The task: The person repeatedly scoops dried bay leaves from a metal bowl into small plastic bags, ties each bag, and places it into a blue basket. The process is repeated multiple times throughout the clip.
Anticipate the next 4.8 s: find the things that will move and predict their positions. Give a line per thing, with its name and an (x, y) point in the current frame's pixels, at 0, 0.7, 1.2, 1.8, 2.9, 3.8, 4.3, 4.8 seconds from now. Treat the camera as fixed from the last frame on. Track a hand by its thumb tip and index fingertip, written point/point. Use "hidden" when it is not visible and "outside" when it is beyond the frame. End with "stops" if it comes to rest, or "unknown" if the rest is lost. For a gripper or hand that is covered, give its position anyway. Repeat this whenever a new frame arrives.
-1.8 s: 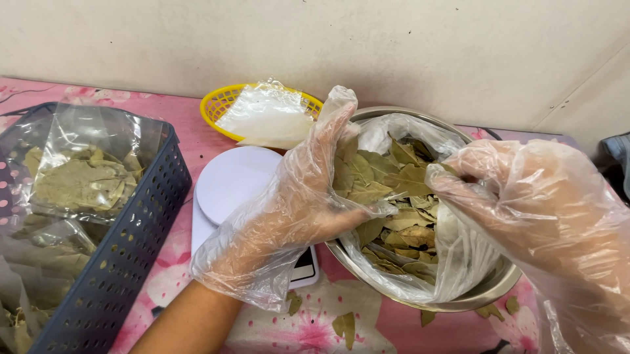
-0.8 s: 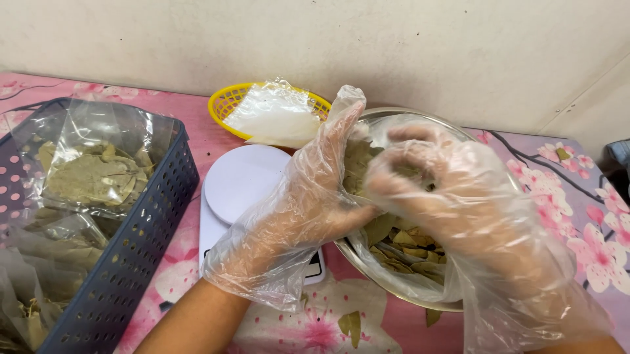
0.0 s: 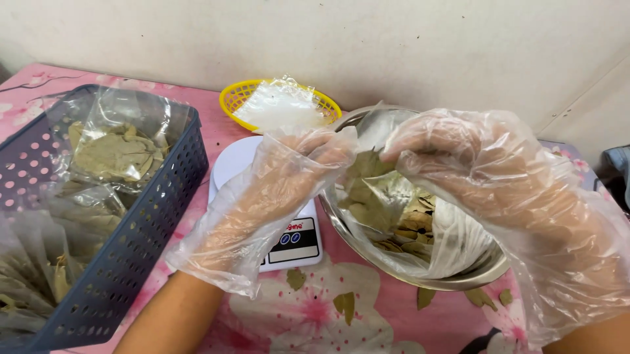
small clear bag of bay leaves: (374, 189) (330, 164) (281, 201) (264, 115) (50, 142) (65, 159) stops
small empty clear plastic bag: hidden hidden hidden hidden hidden hidden (259, 109) (273, 119)
left hand: (336, 163)/(341, 163) (274, 145)/(289, 151) (239, 161)/(280, 142) (241, 148)/(255, 163) (190, 177)/(201, 187) (241, 187)/(238, 167) (248, 169)/(254, 172) (277, 134)/(260, 111)
right hand: (399, 160)/(386, 160) (345, 138)/(351, 165) (288, 180)/(290, 171) (267, 65)/(285, 83) (45, 127)/(40, 121) (72, 121)/(113, 87) (279, 112)/(291, 107) (291, 140)/(296, 126)

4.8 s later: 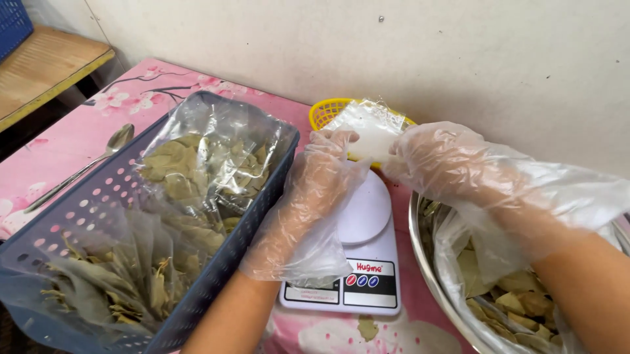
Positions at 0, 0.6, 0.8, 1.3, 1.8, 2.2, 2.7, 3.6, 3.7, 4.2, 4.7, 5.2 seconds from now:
small empty clear plastic bag: (370, 144) (398, 143) (413, 157) (510, 238) (559, 265) (573, 272) (563, 272) (550, 276) (550, 279) (570, 278) (592, 299) (575, 307)
left hand: (370, 159)/(356, 132) (381, 134)/(374, 142) (392, 145)/(386, 151) (499, 231)/(496, 188) (553, 245)/(560, 205) (576, 267)/(598, 213) (573, 268)/(585, 235) (564, 260)/(556, 259) (559, 267)/(556, 262) (556, 268)/(547, 277) (588, 289)/(585, 284) (563, 287)/(561, 289)
right hand: (389, 170)/(394, 155) (430, 132)/(449, 144) (448, 158)/(443, 144) (526, 248)/(570, 252) (588, 249)/(555, 259) (586, 268)/(607, 284) (575, 280)/outside (549, 278)/(568, 289) (540, 294)/(575, 303) (560, 290)/outside (558, 317)/outside (593, 301)/(596, 314)

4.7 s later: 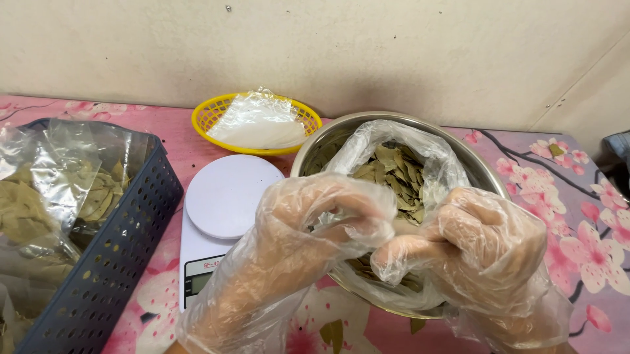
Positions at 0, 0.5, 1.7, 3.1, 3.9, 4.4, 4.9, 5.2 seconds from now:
small empty clear plastic bag: (396, 230) (388, 242) (385, 212) (388, 191) (391, 188) (385, 187) (379, 187) (380, 187)
left hand: (383, 223)/(382, 220) (376, 226)/(377, 229) (372, 198)/(391, 200) (385, 169)/(386, 170) (388, 167)/(375, 163) (387, 172)/(373, 160) (389, 166)/(384, 182) (386, 167)/(383, 181)
right hand: (378, 255)/(461, 254) (398, 232)/(405, 242) (392, 197)/(401, 186) (405, 168)/(409, 178) (400, 175)/(406, 188) (378, 194)/(387, 192) (373, 190)/(372, 183) (379, 187)/(376, 181)

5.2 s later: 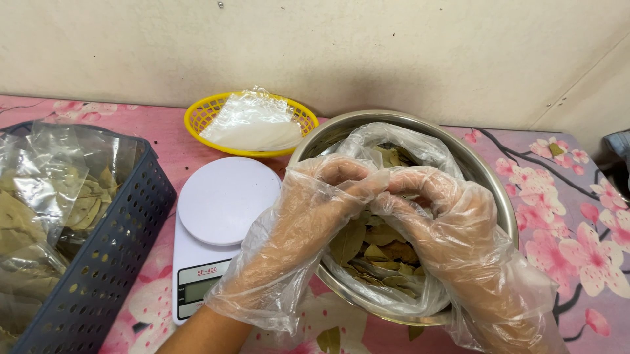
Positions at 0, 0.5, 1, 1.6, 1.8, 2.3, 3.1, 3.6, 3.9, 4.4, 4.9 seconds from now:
small empty clear plastic bag: (378, 197) (376, 199) (376, 198) (374, 199) (373, 197) (379, 189) (373, 187) (392, 202) (390, 181) (387, 176) (393, 184)
left hand: (384, 177)/(380, 190) (380, 180)/(378, 192) (376, 180)/(378, 193) (378, 183)/(376, 198) (378, 180)/(377, 194) (382, 172)/(384, 197) (368, 185)/(374, 203) (378, 170)/(367, 191) (368, 145)/(358, 172) (344, 167)/(357, 173) (322, 159)/(379, 162)
right hand: (376, 197)/(374, 190) (375, 202)/(375, 193) (379, 196)/(373, 191) (374, 204)/(376, 196) (377, 202)/(378, 194) (387, 194)/(385, 196) (386, 197)/(381, 174) (406, 187)/(377, 181) (411, 134)/(418, 147) (402, 145)/(386, 151) (394, 166)/(404, 168)

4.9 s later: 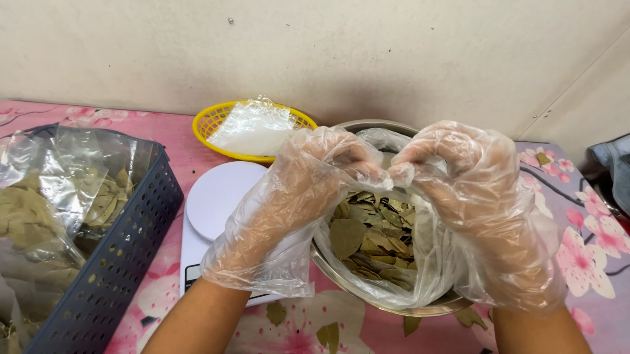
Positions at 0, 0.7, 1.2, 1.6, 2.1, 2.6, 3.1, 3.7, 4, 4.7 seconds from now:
small empty clear plastic bag: (388, 185) (389, 207) (388, 213) (379, 218) (375, 216) (365, 209) (364, 213) (371, 215) stops
left hand: (323, 162)/(376, 165) (383, 188)/(371, 192) (371, 196)/(367, 194) (370, 212)/(366, 208) (366, 237)/(384, 201) (366, 224)/(372, 182) (349, 194)/(373, 187) (374, 202)/(381, 185) (383, 205)/(378, 189) (381, 201)/(374, 184)
right hand: (389, 168)/(398, 170) (425, 184)/(414, 178) (384, 181)/(382, 167) (377, 205)/(389, 204) (372, 222)/(425, 225) (360, 227)/(427, 224) (360, 227)/(426, 228) (373, 212)/(426, 223) (373, 210)/(424, 225) (359, 221)/(416, 224)

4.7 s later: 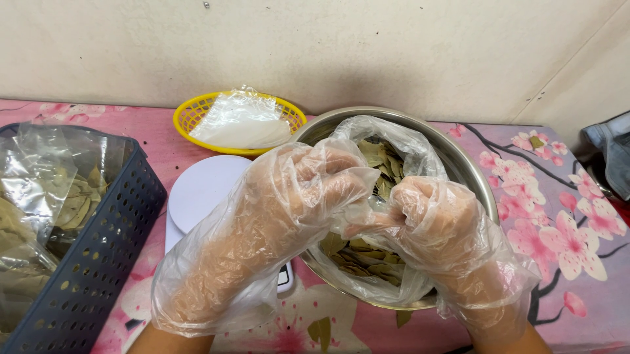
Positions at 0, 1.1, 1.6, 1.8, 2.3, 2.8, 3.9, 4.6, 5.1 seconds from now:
small empty clear plastic bag: (360, 212) (366, 210) (368, 213) (356, 208) (367, 215) (372, 218) (362, 226) (369, 200) (377, 224)
left hand: (371, 199)/(362, 182) (365, 200)/(364, 157) (358, 187)/(363, 192) (351, 186)/(357, 185) (386, 212)/(372, 204) (358, 204)/(367, 206) (351, 184)/(354, 190) (381, 160)/(359, 163) (369, 191)/(362, 192)
right hand: (349, 220)/(409, 220) (375, 202)/(388, 208) (384, 189)/(390, 211) (371, 211)/(374, 216) (383, 184)/(418, 223) (388, 195)/(401, 165) (365, 210)/(428, 223) (393, 188)/(393, 190) (366, 217)/(433, 183)

